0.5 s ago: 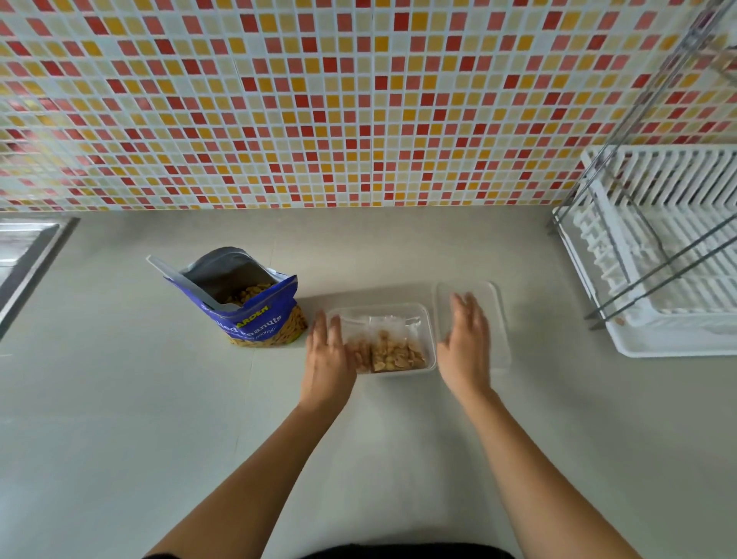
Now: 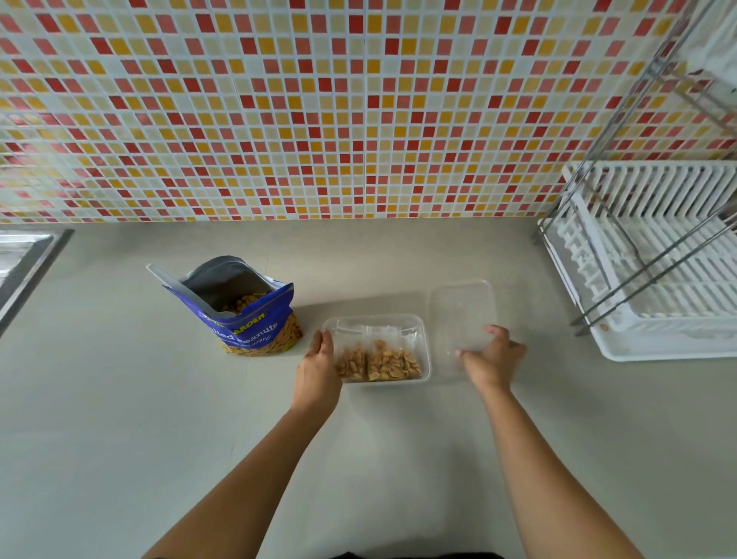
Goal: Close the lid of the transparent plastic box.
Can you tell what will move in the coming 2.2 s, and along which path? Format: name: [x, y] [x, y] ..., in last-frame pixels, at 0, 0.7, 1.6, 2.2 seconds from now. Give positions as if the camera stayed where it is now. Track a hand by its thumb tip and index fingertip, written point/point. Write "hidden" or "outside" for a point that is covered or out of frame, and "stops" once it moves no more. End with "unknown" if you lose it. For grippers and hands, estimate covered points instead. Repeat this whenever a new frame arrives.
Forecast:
transparent plastic lid: [464, 326] [384, 328] [376, 346] [375, 349]
left hand: [323, 365]/[322, 325] [338, 326]/[332, 322] [320, 357]/[320, 342] [324, 368]/[321, 347]
right hand: [461, 351]/[486, 330] [431, 314]/[438, 297] [421, 339]/[426, 319] [419, 343]/[424, 323]

